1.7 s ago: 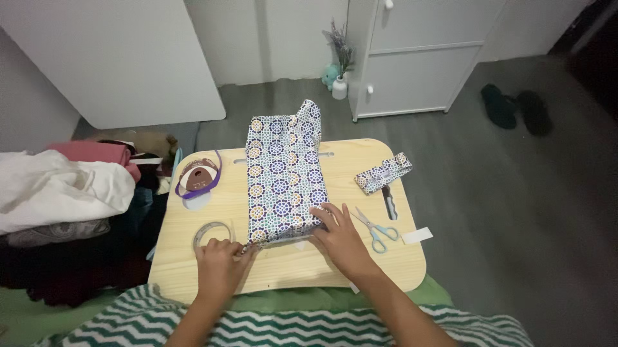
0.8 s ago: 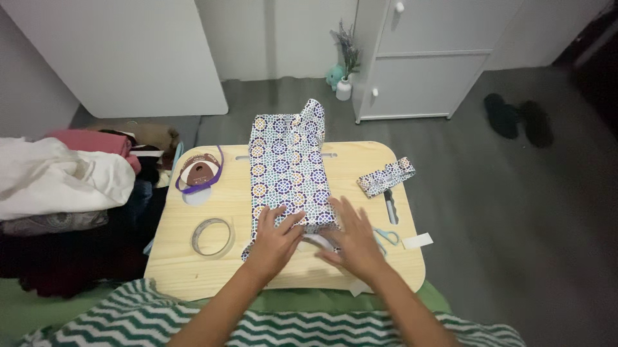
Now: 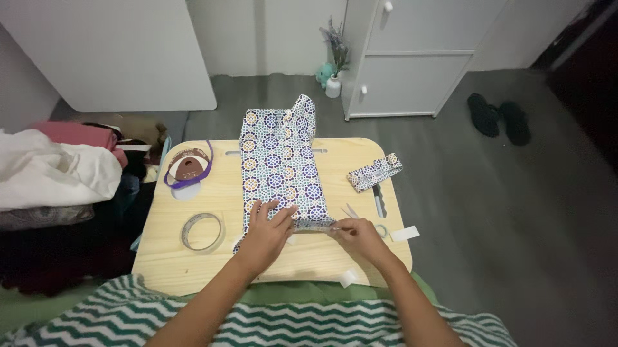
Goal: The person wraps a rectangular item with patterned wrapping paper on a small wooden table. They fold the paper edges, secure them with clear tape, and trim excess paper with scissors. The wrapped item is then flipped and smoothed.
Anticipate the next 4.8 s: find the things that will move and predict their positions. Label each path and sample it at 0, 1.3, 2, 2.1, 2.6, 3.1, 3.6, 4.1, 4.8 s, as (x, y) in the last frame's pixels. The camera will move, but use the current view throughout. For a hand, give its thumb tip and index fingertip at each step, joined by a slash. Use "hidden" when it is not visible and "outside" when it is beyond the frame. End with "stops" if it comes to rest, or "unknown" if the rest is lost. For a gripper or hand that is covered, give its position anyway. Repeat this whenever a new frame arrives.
left hand: (291, 231)/(292, 219) (294, 227)/(293, 218) (292, 229)/(290, 216) (294, 229)/(293, 216) (286, 228)/(282, 220) (286, 224)/(287, 209) (285, 227)/(291, 215) (287, 228)/(294, 214) (262, 233)/(240, 213)
right hand: (333, 235)/(330, 231) (328, 229)/(333, 227) (301, 229)/(305, 217) (302, 228)/(307, 218) (301, 225)/(307, 216) (302, 224)/(309, 216) (308, 225)/(311, 203) (314, 228)/(318, 199) (320, 226)/(322, 222)

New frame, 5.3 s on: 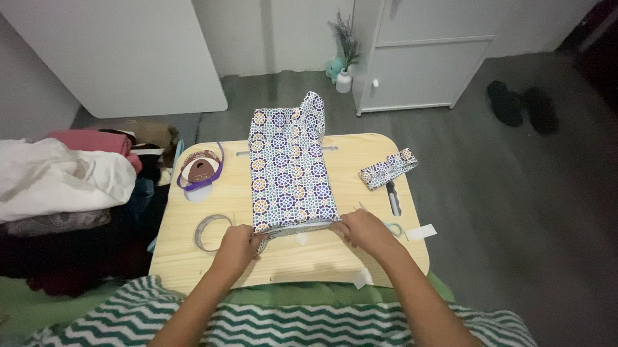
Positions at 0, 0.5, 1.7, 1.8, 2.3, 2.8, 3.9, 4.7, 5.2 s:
left hand: (265, 235)/(260, 240) (265, 236)/(260, 260) (305, 225)/(304, 207) (302, 224)/(304, 208) (318, 227)/(306, 209) (334, 226)/(337, 217) (327, 220)/(339, 195) (310, 204)/(320, 185) (271, 218)/(240, 181)
right hand: (336, 228)/(344, 240) (332, 227)/(342, 230) (318, 225)/(339, 225) (323, 226)/(341, 227) (335, 226)/(344, 230) (337, 228)/(346, 233) (340, 238)/(339, 242) (318, 230)/(321, 240) (320, 230)/(326, 243)

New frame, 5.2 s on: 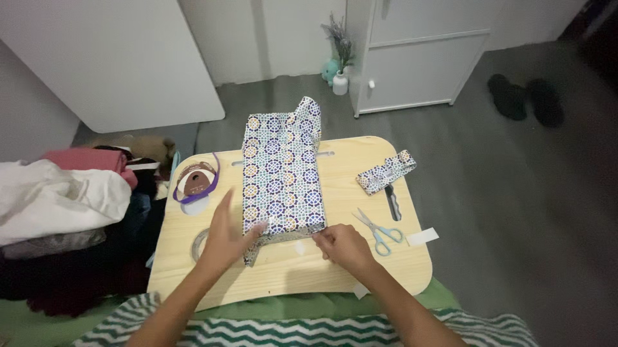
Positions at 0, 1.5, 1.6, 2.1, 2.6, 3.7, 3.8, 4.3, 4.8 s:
scissors with light blue handles: (376, 229) (376, 229) (376, 229) (376, 229) (353, 227) (337, 255) (339, 254) (343, 252) (344, 249)
left hand: (264, 227)/(232, 191) (277, 239)/(273, 247) (282, 244)/(278, 252) (328, 233)/(339, 230) (335, 230)/(334, 229) (340, 231)/(343, 227) stops
right hand: (315, 237)/(322, 250) (313, 240)/(333, 230) (314, 234)/(332, 232) (334, 229)/(332, 222) (372, 245)/(371, 223) (345, 272)/(359, 255) (344, 270)/(360, 257) (350, 265)/(364, 256) (356, 265)/(364, 258)

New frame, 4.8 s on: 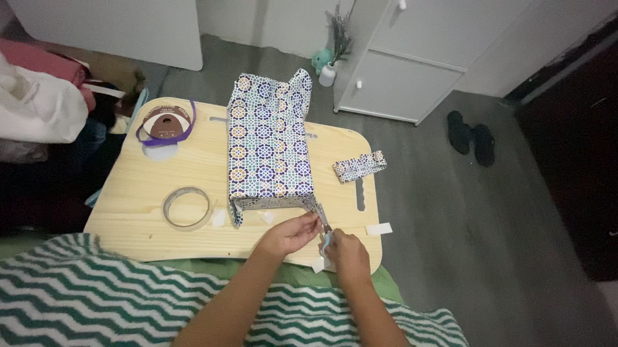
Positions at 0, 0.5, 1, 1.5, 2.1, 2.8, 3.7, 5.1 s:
box wrapped in patterned paper: (268, 141) (266, 141) (266, 141) (270, 138) (280, 139) (280, 148) (277, 147) (266, 148)
scissors with light blue handles: (326, 229) (329, 228) (329, 225) (328, 227) (347, 228) (356, 192) (356, 180) (346, 231)
left hand: (314, 214)/(319, 213) (313, 214)/(317, 212) (312, 211)/(316, 211) (309, 212)/(317, 210) (317, 195)/(318, 179) (281, 171)/(265, 150) (270, 196)/(322, 142) (323, 222)/(325, 222)
right hand: (327, 249)/(336, 244) (330, 242)/(337, 237) (328, 239)/(339, 237) (324, 244)/(339, 240) (330, 239)/(341, 239) (346, 188)/(339, 188) (352, 181)/(337, 182) (341, 258)/(348, 234)

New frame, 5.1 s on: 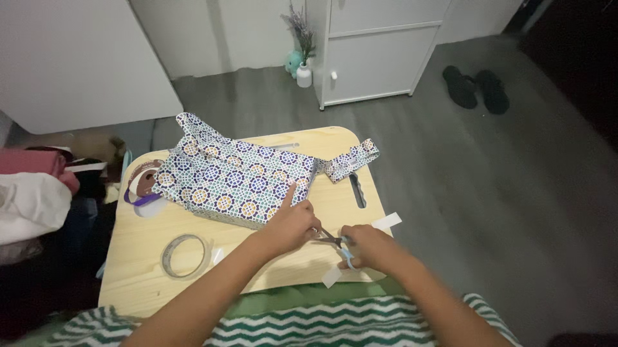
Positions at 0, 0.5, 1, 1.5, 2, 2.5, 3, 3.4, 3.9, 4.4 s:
left hand: (314, 238)/(317, 236) (310, 232)/(313, 231) (313, 231)/(313, 231) (311, 228)/(313, 229) (313, 225)/(314, 228) (312, 223)/(313, 227) (313, 218)/(315, 222) (315, 219)/(315, 221) (315, 218)/(313, 222) (314, 217)/(319, 218)
right hand: (342, 270)/(344, 243) (335, 265)/(345, 237) (334, 259)/(343, 243) (330, 256)/(336, 238) (329, 255)/(336, 237) (331, 252)/(338, 238) (331, 249)/(337, 234) (333, 246)/(339, 232) (331, 243)/(338, 232) (327, 244)/(332, 231)

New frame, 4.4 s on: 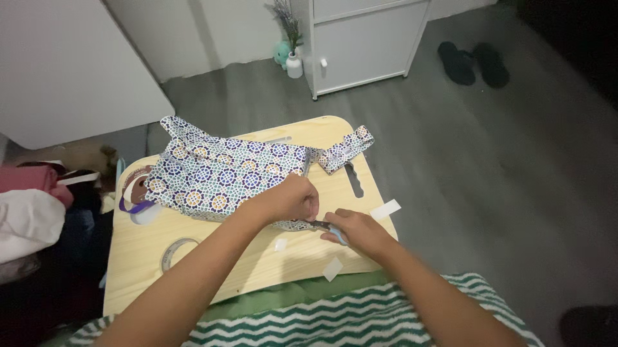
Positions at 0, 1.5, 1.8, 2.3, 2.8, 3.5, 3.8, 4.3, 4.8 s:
scissors with light blue handles: (326, 226) (345, 206) (399, 165) (376, 165) (347, 207) (341, 225) (337, 229) (329, 232) (333, 233)
tiny scrap of wrapping paper: hidden (319, 170) (339, 206) (357, 209) stops
left hand: (307, 212)/(312, 213) (314, 175)/(317, 170) (335, 203)/(338, 200) (319, 157)/(319, 129) (307, 208)/(309, 201) (291, 235)/(300, 226) (293, 234)/(304, 225) (306, 223)/(306, 220) (305, 224)/(305, 221)
right hand: (322, 238)/(327, 225) (346, 225)/(352, 205) (383, 174)/(401, 162) (365, 181)/(384, 157) (354, 225)/(359, 198) (349, 246)/(350, 233) (351, 247)/(345, 221) (344, 248)/(346, 236) (350, 247)/(351, 242)

